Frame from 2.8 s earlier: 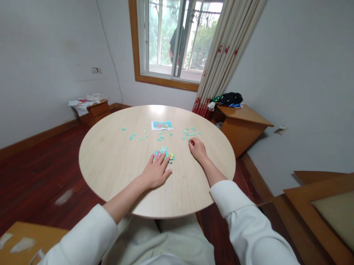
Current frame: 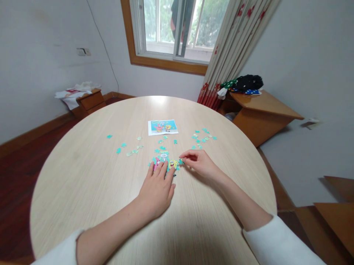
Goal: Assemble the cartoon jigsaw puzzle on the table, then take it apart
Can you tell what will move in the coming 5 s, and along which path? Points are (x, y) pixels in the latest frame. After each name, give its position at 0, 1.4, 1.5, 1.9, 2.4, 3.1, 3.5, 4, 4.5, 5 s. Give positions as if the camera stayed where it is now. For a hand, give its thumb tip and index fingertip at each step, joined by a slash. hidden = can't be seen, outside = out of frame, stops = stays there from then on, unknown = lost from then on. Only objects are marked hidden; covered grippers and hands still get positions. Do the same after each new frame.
right hand: (182, 160)/(179, 160) (179, 165)/(178, 166) (180, 165)/(178, 164) (180, 165)/(179, 163) (180, 165)/(179, 163) (179, 165)/(179, 163) (181, 154)/(180, 155) (182, 142)/(179, 140) (173, 142)/(175, 141) (174, 143)/(177, 142)

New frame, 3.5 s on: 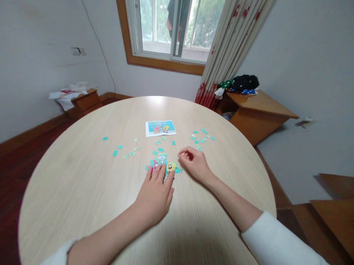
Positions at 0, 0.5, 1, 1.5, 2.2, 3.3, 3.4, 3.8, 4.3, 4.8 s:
turquoise jigsaw piece: (173, 144) (173, 144) (172, 144) (173, 143) (173, 145) (151, 163) (150, 164) (148, 170) (146, 176) (146, 176)
left hand: (171, 186)/(173, 171) (169, 183)/(172, 170) (144, 152)/(149, 151) (141, 151)/(145, 151) (143, 151)/(146, 151) (152, 161)/(148, 163) (151, 161)/(148, 164) (150, 168)/(144, 171) (147, 173)/(140, 177) (147, 174)/(140, 178)
right hand: (179, 155)/(178, 156) (180, 143)/(177, 141) (171, 143)/(173, 142) (171, 144)/(175, 144) (173, 146)/(172, 144) (152, 160)/(149, 158) (152, 160)/(148, 159) (149, 164)/(145, 165) (151, 165)/(147, 167) (151, 165)/(147, 168)

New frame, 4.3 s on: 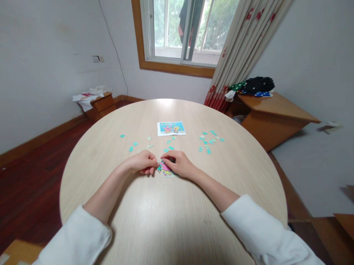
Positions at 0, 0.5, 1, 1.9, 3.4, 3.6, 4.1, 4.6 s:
left hand: (160, 167)/(154, 170) (160, 167)/(154, 171) (159, 167)/(154, 170) (158, 167)/(153, 172) (157, 168)/(155, 171) (157, 169)/(155, 171) (158, 156)/(153, 159) (153, 149)/(148, 152)
right hand: (164, 160)/(159, 161) (164, 160)/(159, 163) (164, 161)/(160, 163) (164, 161)/(159, 163) (164, 161)/(159, 163) (164, 159)/(160, 161) (167, 155)/(163, 156) (164, 161)/(159, 152)

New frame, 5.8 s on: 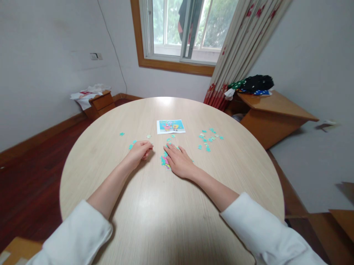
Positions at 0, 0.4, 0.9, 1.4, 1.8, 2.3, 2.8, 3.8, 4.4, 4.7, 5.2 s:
left hand: (153, 146)/(148, 150) (153, 146)/(148, 150) (154, 146)/(149, 150) (154, 146)/(149, 150) (155, 146)/(149, 150) (155, 145)/(149, 149) (143, 138)/(141, 141) (127, 134)/(130, 138) (113, 133)/(118, 137) (107, 133)/(111, 137) (103, 133)/(107, 137)
right hand: (167, 157)/(164, 148) (167, 157)/(164, 148) (167, 157)/(164, 148) (167, 158)/(163, 149) (168, 157)/(164, 144) (170, 149)/(171, 134) (185, 138)/(181, 136) (188, 138)/(186, 135) (206, 133)/(202, 131) (214, 135)/(211, 132) (212, 139)/(206, 135)

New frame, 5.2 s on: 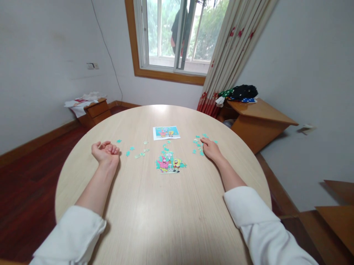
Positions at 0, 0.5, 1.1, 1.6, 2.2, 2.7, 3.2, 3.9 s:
left hand: (101, 141)/(105, 145) (99, 143)/(103, 145) (100, 144)/(103, 145) (100, 144)/(103, 144) (100, 143)/(103, 144) (101, 143)/(104, 144) (123, 141)/(126, 144) (157, 156)/(161, 156)
right hand: (205, 144)/(199, 140) (216, 142)/(210, 136) (212, 143)/(208, 137) (211, 143)/(206, 143) stops

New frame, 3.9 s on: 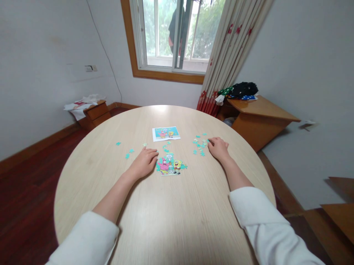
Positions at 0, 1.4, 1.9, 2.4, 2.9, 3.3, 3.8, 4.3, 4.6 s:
turquoise jigsaw piece: (158, 154) (152, 156) (152, 157) stops
left hand: (157, 157)/(161, 158) (151, 157)/(156, 156) (149, 158)/(155, 158) (130, 149)/(136, 147) unknown
right hand: (209, 143)/(207, 141) (211, 143)/(207, 143) (212, 143)/(207, 143) (212, 142)/(208, 143) (212, 142)/(207, 143) (213, 142)/(208, 142) (218, 139)/(216, 137) (214, 142)/(212, 141) (208, 145)/(209, 144)

